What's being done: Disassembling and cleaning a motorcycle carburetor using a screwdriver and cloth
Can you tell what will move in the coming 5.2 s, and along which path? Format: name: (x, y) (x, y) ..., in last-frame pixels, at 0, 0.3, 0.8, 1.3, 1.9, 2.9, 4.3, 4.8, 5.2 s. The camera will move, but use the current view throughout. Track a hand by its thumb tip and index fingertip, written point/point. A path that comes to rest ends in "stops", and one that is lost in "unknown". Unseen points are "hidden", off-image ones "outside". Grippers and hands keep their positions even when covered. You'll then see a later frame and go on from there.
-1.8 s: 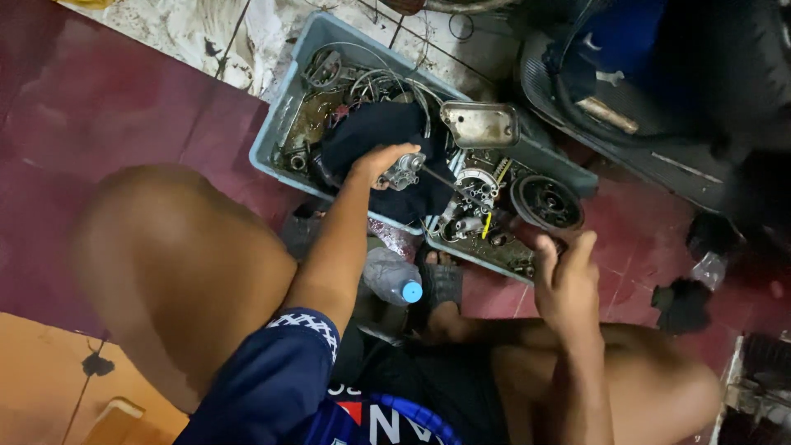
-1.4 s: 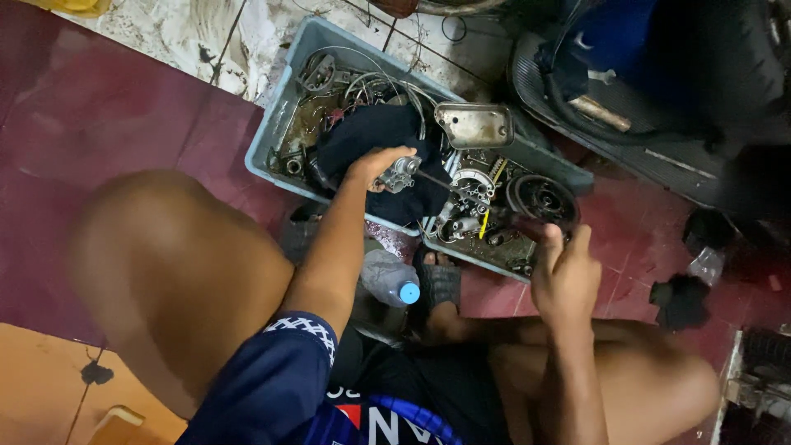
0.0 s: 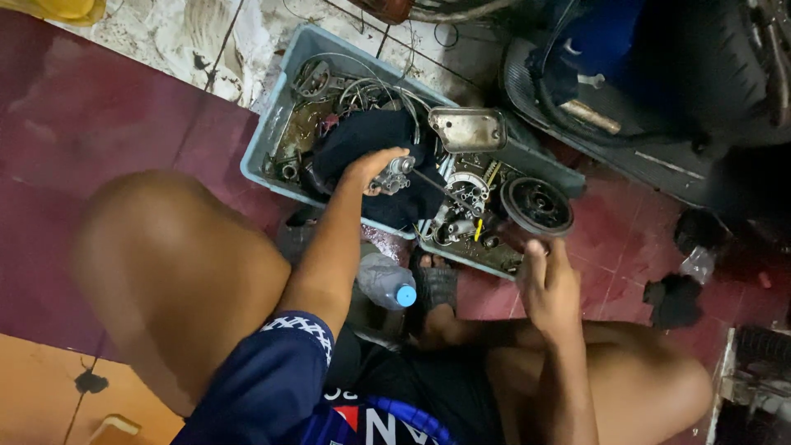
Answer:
right hand: (532, 246)/(532, 247) (543, 239)/(553, 220) (549, 230)/(547, 214) (552, 231)/(546, 221) (548, 237)/(562, 209) (540, 237)/(549, 221) (527, 252)/(552, 217) (525, 241)/(540, 237) (510, 237)/(529, 238)

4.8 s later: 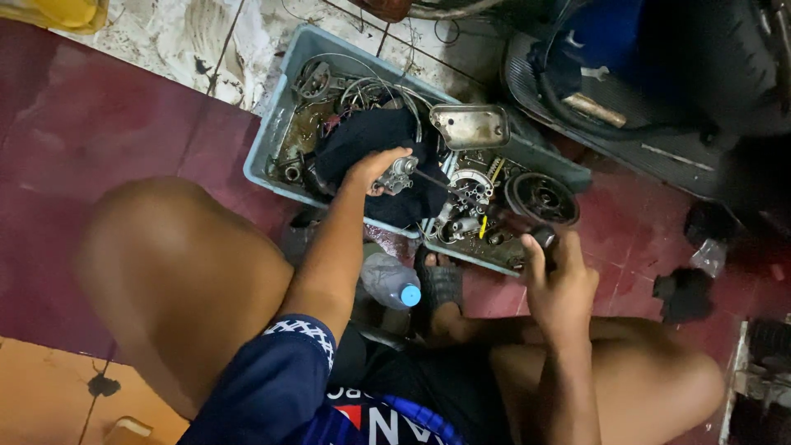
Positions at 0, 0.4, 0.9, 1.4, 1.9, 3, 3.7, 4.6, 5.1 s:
long dark-handled screwdriver: (480, 208) (481, 210) (485, 206) (488, 203) (486, 203) (490, 202) (493, 198) stops
right hand: (529, 239)/(544, 234) (514, 236)/(533, 235) (526, 232)/(551, 219) (529, 228)/(537, 218) (542, 226)/(551, 235) (534, 222)/(564, 206) (536, 217)/(561, 199) (540, 211)/(552, 219) (547, 211)/(554, 202)

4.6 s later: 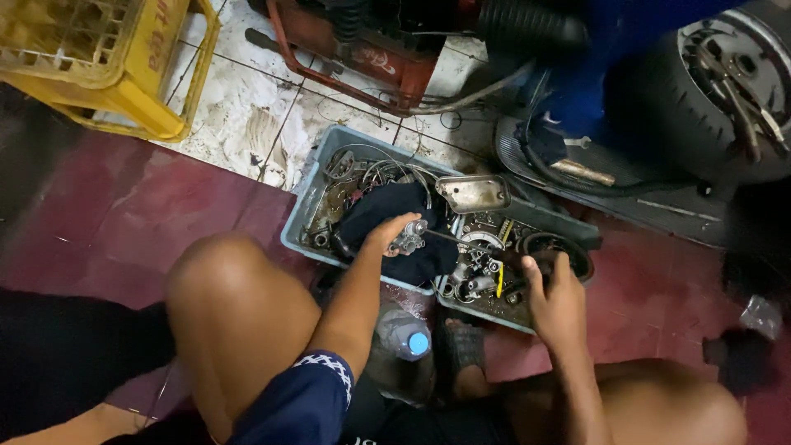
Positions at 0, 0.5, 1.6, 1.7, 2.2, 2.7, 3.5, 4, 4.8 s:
right hand: (529, 259)/(545, 267) (534, 258)/(542, 250) (505, 272)/(510, 265) (505, 273)/(510, 264) (503, 282)/(507, 276) (506, 280)/(512, 276) (506, 280)/(513, 276) (505, 282)/(512, 278) (511, 283)/(512, 273)

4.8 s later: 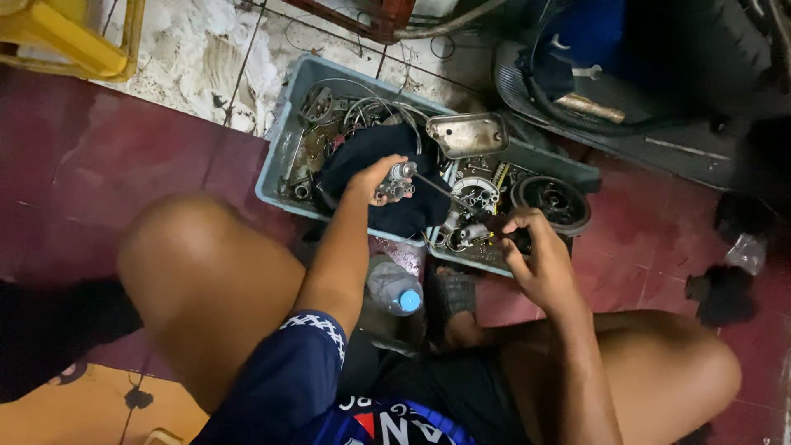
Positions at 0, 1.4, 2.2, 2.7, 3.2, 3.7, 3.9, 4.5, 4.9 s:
silver metal carburetor: (397, 180) (431, 117) (420, 136) (428, 154) (403, 194) (409, 205) (414, 210) (407, 188) (370, 183)
long dark-handled screwdriver: (470, 208) (525, 242) (491, 246) (493, 250) (458, 258) (451, 235) (455, 222) (486, 210) (497, 226)
left hand: (408, 158)/(404, 181) (447, 83)/(441, 65) (436, 98)/(448, 119) (441, 120)/(447, 128) (400, 169)/(418, 179) (412, 176)/(426, 189) (416, 178)/(425, 195) (395, 160)/(417, 169) (348, 162)/(370, 167)
right hand: (509, 238)/(511, 228) (554, 331)/(560, 294) (520, 323)/(520, 286) (523, 333)/(519, 287) (484, 309)/(486, 274) (460, 265)/(476, 240) (443, 243)/(482, 226) (506, 219)/(546, 221) (504, 174)/(502, 155)

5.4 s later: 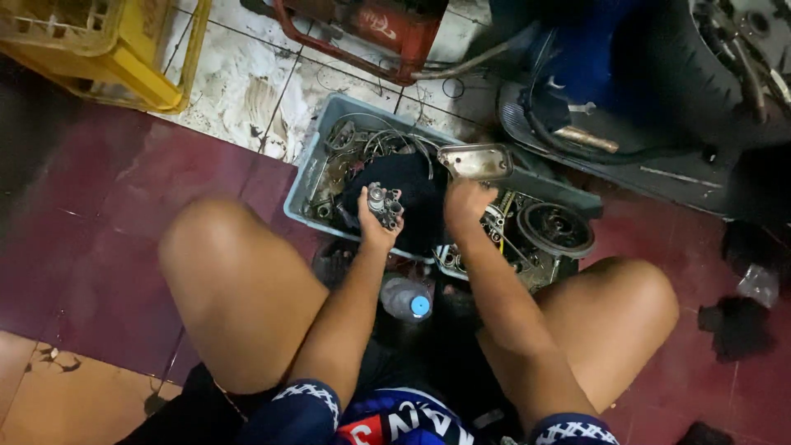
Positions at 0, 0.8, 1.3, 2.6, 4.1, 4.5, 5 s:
silver metal carburetor: (384, 205) (402, 183) (415, 139) (414, 142) (543, 135) (564, 123) (519, 127)
dark navy cloth: (405, 195) (420, 214) (480, 162) (449, 161) (484, 167) (491, 161) (477, 130)
left hand: (364, 184)/(383, 190) (379, 164)/(403, 163) (395, 104)/(411, 105) (414, 116)/(428, 118) (454, 134)/(468, 134) (485, 174)/(473, 145) (476, 176)/(453, 144)
right hand: (461, 193)/(454, 197) (439, 220)/(446, 222) (496, 173)/(473, 154) (468, 179)/(468, 189) (573, 128)/(550, 106) (609, 114)/(580, 93) (493, 149)/(502, 121)

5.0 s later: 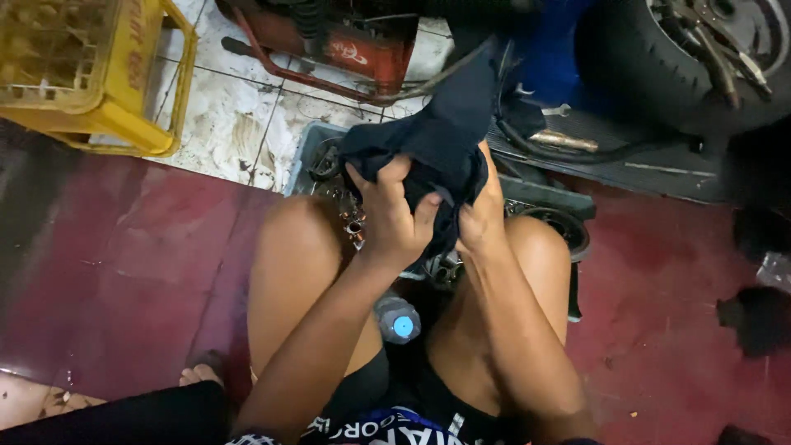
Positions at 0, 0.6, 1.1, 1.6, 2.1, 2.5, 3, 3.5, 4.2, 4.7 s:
silver metal carburetor: (471, 142) (416, 153) (456, 154) (452, 166) (447, 180) (436, 168) (408, 198) (385, 181) (352, 156) (377, 160)
dark navy cloth: (433, 148) (433, 134) (414, 177) (434, 169) (420, 212) (377, 217) (450, 164) (418, 153) (478, 165) (449, 162)
left hand: (438, 195)/(412, 164) (367, 165)/(375, 151) (363, 149)/(344, 135) (441, 217)/(433, 181) (367, 156)/(377, 153) (322, 154)/(321, 126) (419, 214)/(399, 162) (387, 211)/(376, 154) (385, 180)/(330, 137) (344, 152)/(367, 141)
right hand: (458, 164)/(465, 135) (431, 165)/(453, 116) (483, 150)/(464, 124) (494, 163)/(478, 145) (495, 157)/(466, 139) (451, 147)/(426, 139) (475, 123)/(446, 147) (398, 211)/(411, 174) (487, 158)/(467, 148) (428, 171)/(418, 146)

